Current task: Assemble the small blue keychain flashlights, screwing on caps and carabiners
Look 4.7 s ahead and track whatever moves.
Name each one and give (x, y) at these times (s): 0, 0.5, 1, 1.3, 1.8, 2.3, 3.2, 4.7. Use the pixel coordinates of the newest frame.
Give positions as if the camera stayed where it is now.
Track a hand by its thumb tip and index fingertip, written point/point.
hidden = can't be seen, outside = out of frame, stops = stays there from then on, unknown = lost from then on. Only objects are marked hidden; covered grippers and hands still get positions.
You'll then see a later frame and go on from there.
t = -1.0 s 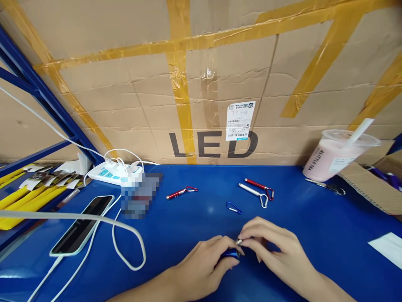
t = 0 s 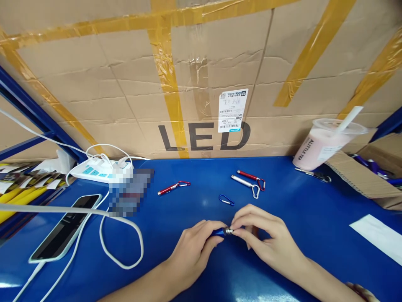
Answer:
blue flashlight body: (218, 232) (220, 245) (221, 246) (220, 242) (221, 240) (217, 236) (214, 226) (203, 226)
small silver end cap: (229, 230) (231, 245) (228, 246) (228, 243) (230, 241) (228, 235) (222, 224) (205, 218)
blue carabiner: (226, 200) (226, 200) (226, 200) (226, 200) (226, 200) (226, 200) (226, 200) (221, 237)
left hand: (220, 235)/(227, 232) (223, 246)/(228, 247) (223, 244)/(226, 248) (223, 241)/(231, 240) (224, 241)/(231, 238) (221, 239)/(229, 234) (220, 227)/(224, 228) (215, 224)/(205, 233)
right hand: (235, 227)/(231, 232) (228, 244)/(232, 244) (227, 243)/(228, 246) (225, 242)/(228, 243) (226, 239)/(230, 241) (226, 235)/(229, 235) (233, 220)/(228, 209) (226, 243)/(217, 231)

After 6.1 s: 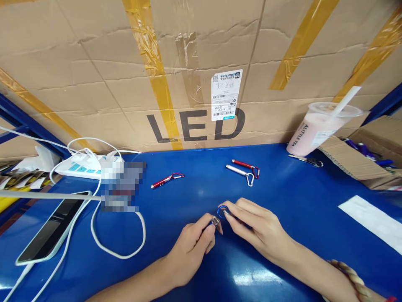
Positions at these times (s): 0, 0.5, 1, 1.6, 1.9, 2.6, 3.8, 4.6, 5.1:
blue flashlight body: (212, 224) (215, 232) (216, 231) (206, 214) (190, 198) (163, 190) stops
small silver end cap: (215, 221) (217, 231) (218, 228) (212, 212) (196, 197) (171, 181) stops
blue carabiner: (222, 211) (217, 221) (217, 218) (218, 210) (203, 202) (173, 175) stops
silver keychain flashlight: (237, 170) (237, 170) (237, 170) (237, 170) (237, 170) (234, 178) (171, 185) stops
red keychain flashlight: (242, 164) (242, 164) (242, 164) (242, 164) (242, 164) (242, 164) (225, 201) (221, 221) (228, 208)
left hand: (216, 223)/(219, 239) (218, 227)/(218, 250) (217, 224)/(217, 245) (209, 212)/(212, 223) (191, 198)/(195, 196) (205, 218)/(213, 213) (171, 189)/(175, 185) (211, 219)/(219, 219) (199, 201)/(205, 200)
right hand: (230, 218)/(219, 213) (225, 229)/(216, 216) (227, 222)/(213, 217) (228, 214)/(212, 202) (229, 206)/(216, 192) (239, 180)/(234, 177) (228, 202)/(223, 199) (215, 220)/(209, 222) (222, 212)/(218, 209)

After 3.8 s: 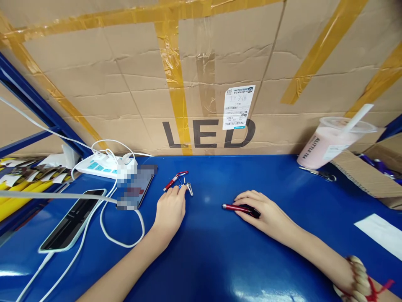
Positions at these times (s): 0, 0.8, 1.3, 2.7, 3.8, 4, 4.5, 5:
red keychain flashlight: (236, 208) (234, 226) (242, 213) (237, 220) stops
left hand: (181, 192)/(186, 189) (222, 224)/(230, 225) (211, 205)/(216, 205) (200, 199)/(219, 204) stops
right hand: (238, 209)/(232, 206) (227, 225)/(219, 228) (234, 218)/(228, 216) (230, 222)/(225, 224) (231, 228)/(226, 228) (230, 226)/(225, 224) stops

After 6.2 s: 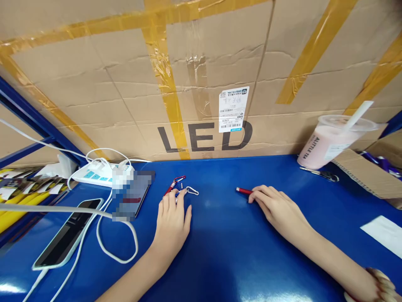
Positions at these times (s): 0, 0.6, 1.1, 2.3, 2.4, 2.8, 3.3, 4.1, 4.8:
silver keychain flashlight: (181, 192) (188, 200) (222, 238) (235, 231) (233, 233) (233, 233) (232, 233) (233, 233) (235, 237)
red keychain flashlight: (246, 192) (253, 181) (257, 182) stops
left hand: (187, 203)/(186, 189) (179, 208)/(187, 197) (217, 234)/(225, 232) (208, 218)/(212, 213) (204, 215)/(211, 209) (195, 211)/(210, 207) stops
right hand: (258, 197)/(251, 201) (257, 194)/(248, 190) (225, 240)/(217, 229) (231, 228)/(219, 226) (230, 230)/(219, 228) (230, 228)/(219, 227) (230, 229)/(219, 228) (230, 232)/(219, 227) (227, 238)/(223, 236)

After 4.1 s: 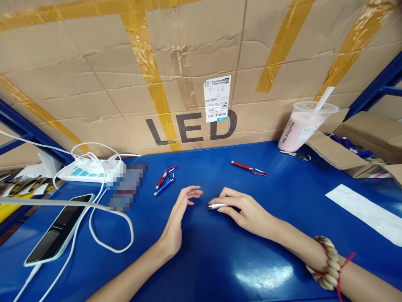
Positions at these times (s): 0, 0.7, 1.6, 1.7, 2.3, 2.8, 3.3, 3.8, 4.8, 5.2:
blue flashlight body: (162, 189) (162, 189) (162, 189) (162, 189) (162, 189) (162, 189) (168, 182) (179, 194) (206, 211) (205, 211)
small silver end cap: (171, 180) (171, 180) (171, 180) (171, 180) (171, 180) (171, 180) (178, 185) (184, 190) (215, 203) (216, 205)
blue carabiner: (171, 175) (171, 175) (171, 175) (171, 175) (171, 175) (171, 175) (172, 177) (184, 186) (218, 200) (219, 202)
silver keychain flashlight: (219, 206) (221, 210) (221, 207) (221, 206) (221, 205) (223, 206) (231, 177) (239, 168) stops
left hand: (185, 193)/(199, 189) (185, 193)/(200, 189) (187, 193)/(201, 191) (188, 193)/(200, 190) (187, 191)/(199, 189) (187, 191)/(201, 190) (173, 191)/(173, 184) (173, 197)/(182, 192) (204, 211)/(205, 207) (204, 209)/(205, 209)
right hand: (218, 207)/(208, 206) (215, 214)/(212, 213) (216, 213)/(211, 209) (217, 211)/(210, 207) (217, 211)/(211, 206) (218, 212)/(212, 206) (240, 179)/(233, 184) (248, 174)/(238, 173) (249, 171)/(243, 171) (244, 173)/(238, 172)

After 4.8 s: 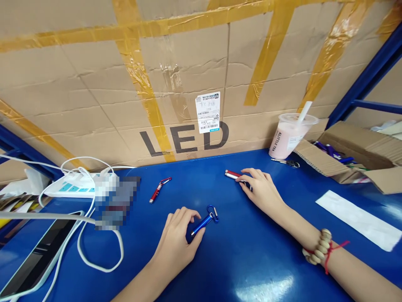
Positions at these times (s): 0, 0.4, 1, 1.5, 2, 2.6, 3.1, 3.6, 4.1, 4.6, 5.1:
blue flashlight body: (201, 226) (200, 226) (206, 231) (207, 231) (208, 222) (195, 204) (196, 206) (192, 212) (184, 217) (198, 221) (201, 225)
small silver end cap: (210, 216) (211, 218) hidden hidden (218, 221) (248, 254) stops
blue carabiner: (213, 213) (214, 215) (226, 229) (234, 240) (243, 252) stops
silver button battery: hidden hidden hidden hidden hidden (202, 215) hidden hidden hidden (212, 213) (207, 224)
left hand: (199, 225)/(201, 221) (199, 224)/(200, 223) (204, 228)/(204, 229) (206, 230)/(209, 238) (200, 222)/(203, 226) (194, 208)/(194, 204) (199, 210)/(202, 204) (205, 217)/(201, 216) (196, 217)/(193, 223) (201, 223)/(203, 236) (206, 228)/(209, 239)
right hand: (242, 181)/(237, 181) (237, 184)/(232, 183) (207, 236)/(201, 226) (208, 231)/(205, 246) (209, 224)/(199, 218) (218, 204)/(214, 206) (218, 216)/(212, 209) (213, 228)/(202, 217) (217, 214)/(214, 216) (219, 214)/(213, 212) (215, 224)/(209, 225)

